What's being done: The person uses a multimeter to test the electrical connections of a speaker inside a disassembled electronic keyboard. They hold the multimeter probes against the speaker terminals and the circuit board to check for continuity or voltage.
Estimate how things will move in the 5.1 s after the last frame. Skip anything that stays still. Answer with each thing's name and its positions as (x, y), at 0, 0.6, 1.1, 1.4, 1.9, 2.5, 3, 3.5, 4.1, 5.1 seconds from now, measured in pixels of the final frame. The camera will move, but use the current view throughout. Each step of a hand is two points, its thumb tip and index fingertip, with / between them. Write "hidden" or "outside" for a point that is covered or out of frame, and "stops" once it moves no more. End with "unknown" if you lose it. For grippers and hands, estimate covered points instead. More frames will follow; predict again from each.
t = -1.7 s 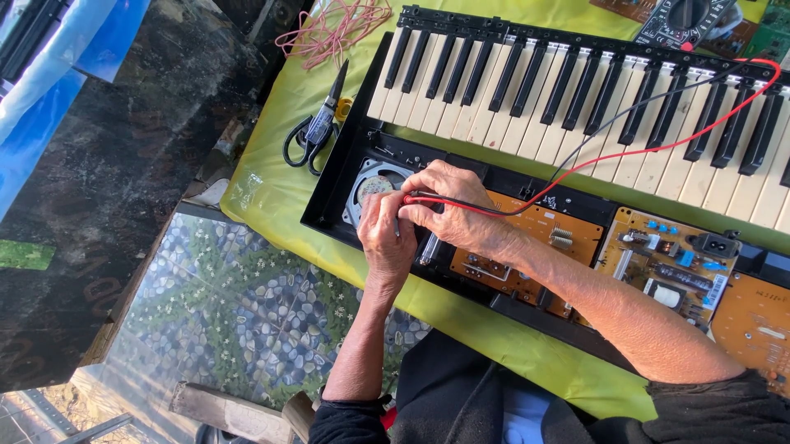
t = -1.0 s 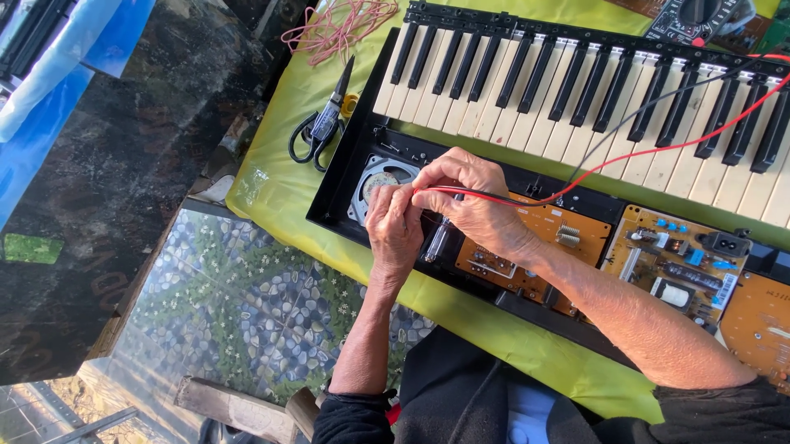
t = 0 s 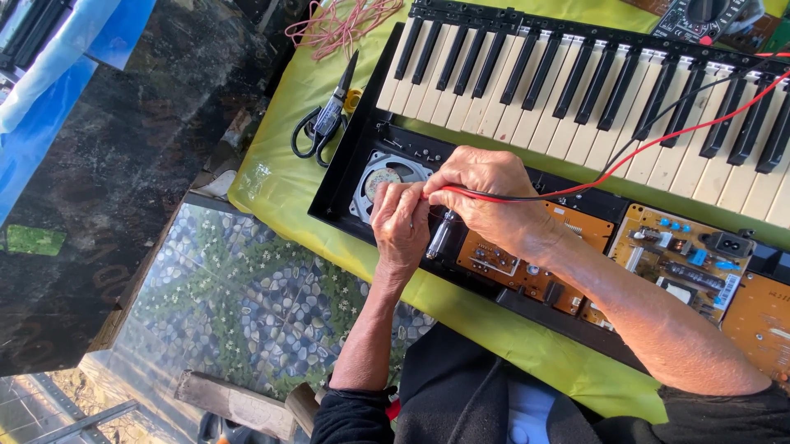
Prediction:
red multimeter probe: (427, 195) (436, 197) (434, 201) (431, 201) (433, 204) (436, 204) (437, 203) (432, 202) (415, 184) (412, 190)
black multimeter probe: hidden hidden (439, 195) (440, 195) (443, 195) (444, 195) (445, 195) (440, 195) (425, 180) (425, 184)
right hand: (425, 193)/(424, 196) (434, 196)/(437, 200) (443, 205)/(450, 203) (452, 185)/(448, 196) (466, 177)/(466, 195) (517, 134)/(497, 157) (552, 123)/(534, 112) (552, 123)/(530, 132) (494, 225)/(495, 226) (422, 183)/(416, 179)

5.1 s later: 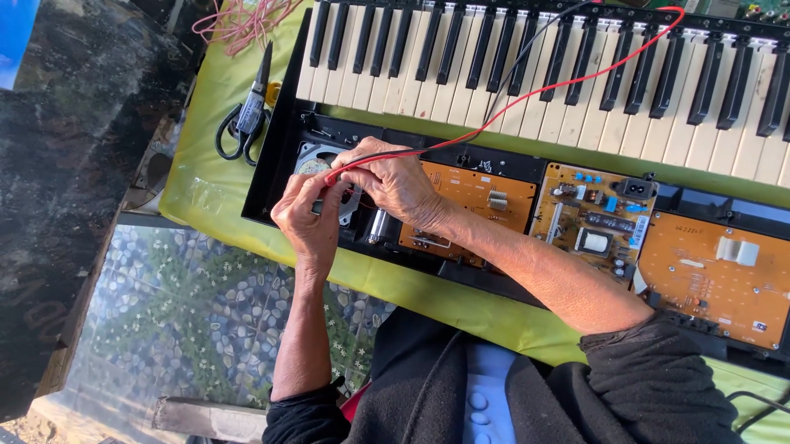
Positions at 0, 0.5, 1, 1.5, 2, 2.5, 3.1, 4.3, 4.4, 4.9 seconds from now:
red multimeter probe: (330, 179) (331, 170) (489, 169) (594, 163) (595, 159) (591, 168) (595, 170) (609, 188) (606, 187) (588, 175)
black multimeter probe: (342, 171) (366, 142) (600, 171) (752, 222) (665, 199) (651, 193) (653, 190) (640, 205) (639, 204) (635, 193)
left hand: (347, 174)/(339, 170) (350, 165)/(343, 164) (498, 165)/(503, 159) (601, 165)/(602, 162) (603, 165)/(599, 164) (601, 177)/(598, 173) (602, 176)/(604, 173) (605, 195)/(612, 179) (603, 193)/(609, 179) (588, 182)/(590, 169)
right hand: (339, 171)/(331, 167) (365, 147)/(360, 146) (585, 138)/(582, 151) (757, 197)/(733, 204) (662, 196)/(680, 193) (631, 187)/(640, 181) (647, 184)/(653, 179) (618, 199)/(635, 191) (615, 198)/(632, 189) (640, 189)/(644, 187)

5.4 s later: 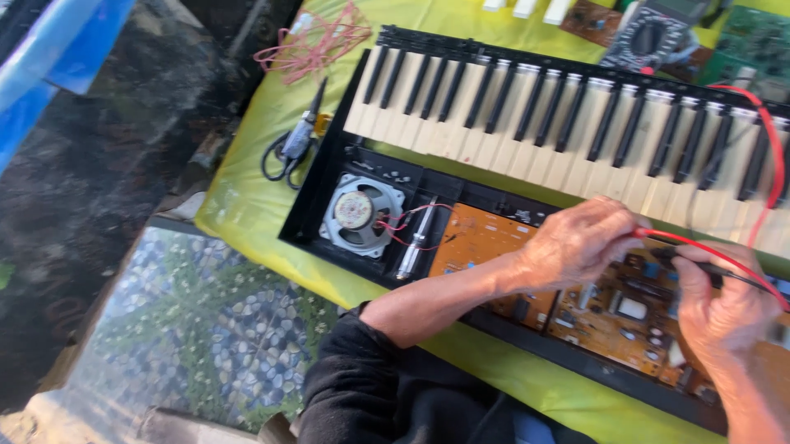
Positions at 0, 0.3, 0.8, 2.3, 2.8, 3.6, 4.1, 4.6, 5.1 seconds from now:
red multimeter probe: (639, 233) (633, 230) (637, 246) (642, 260) (645, 259) (646, 262) (631, 241) (568, 178) (440, 220)
black multimeter probe: (681, 259) (694, 268) (701, 272) (706, 273) (704, 275) (708, 283) (741, 275) (732, 249) (552, 234)
left hand: (639, 240)/(639, 232) (633, 239)/(629, 232) (655, 252)/(659, 247) (654, 260)/(660, 259) (656, 262)/(664, 259) (656, 263)/(664, 262) (648, 239)/(654, 235) (588, 183)/(573, 180) (457, 219)/(450, 216)
right hand: (686, 252)/(692, 253) (703, 260)/(704, 263) (687, 263)/(697, 265) (684, 260)/(691, 261) (681, 262)/(692, 262) (679, 264)/(687, 263) (719, 257)/(727, 261) (719, 238)/(727, 236) (566, 235)/(560, 230)

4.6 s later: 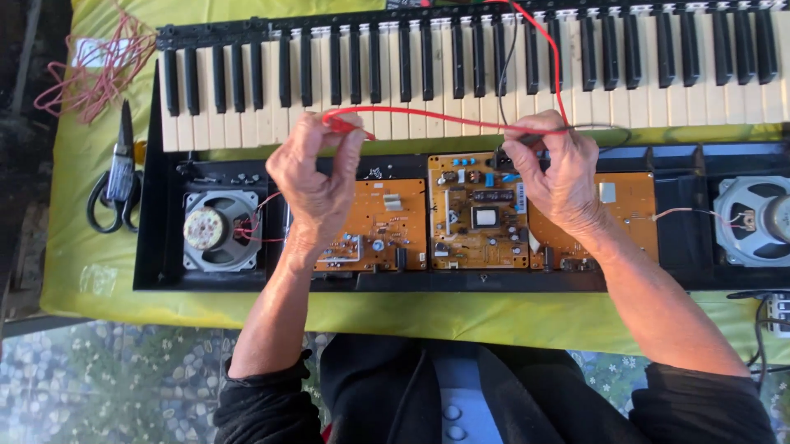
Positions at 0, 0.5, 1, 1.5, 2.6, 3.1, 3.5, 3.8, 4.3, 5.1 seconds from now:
red multimeter probe: (346, 128) (260, 211) (282, 217) (293, 214) (295, 216) stops
black multimeter probe: (518, 142) (371, 185) (346, 200) (342, 211) (346, 209) (340, 209) (340, 211) stops
left hand: (363, 127)/(352, 129) (275, 205)/(270, 204) (299, 207)/(291, 207) (305, 206)/(297, 205) (303, 209)/(299, 209) (304, 210)/(300, 208) stops
right hand: (506, 136)/(511, 131) (382, 180)/(376, 178) (331, 208)/(327, 203) (329, 217)/(325, 213) stops

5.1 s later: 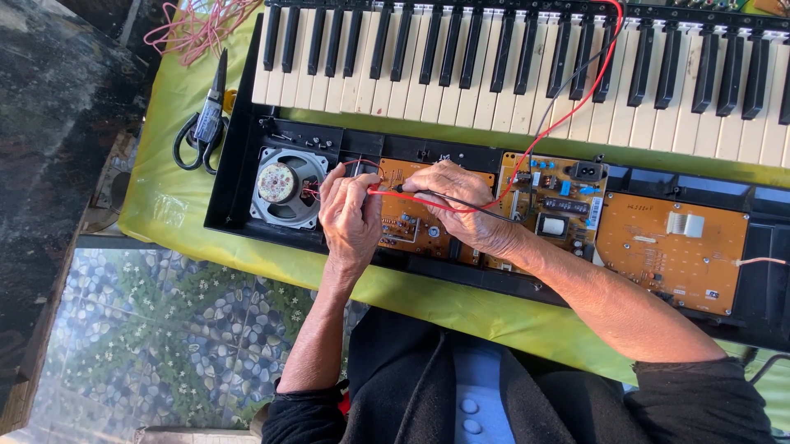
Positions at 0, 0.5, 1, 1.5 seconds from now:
red multimeter probe: (373, 190) (372, 189) (338, 187) (306, 183)
left hand: (383, 185)/(378, 181) (383, 183)/(375, 181) (351, 183)/(341, 177) (304, 178)/(312, 175)

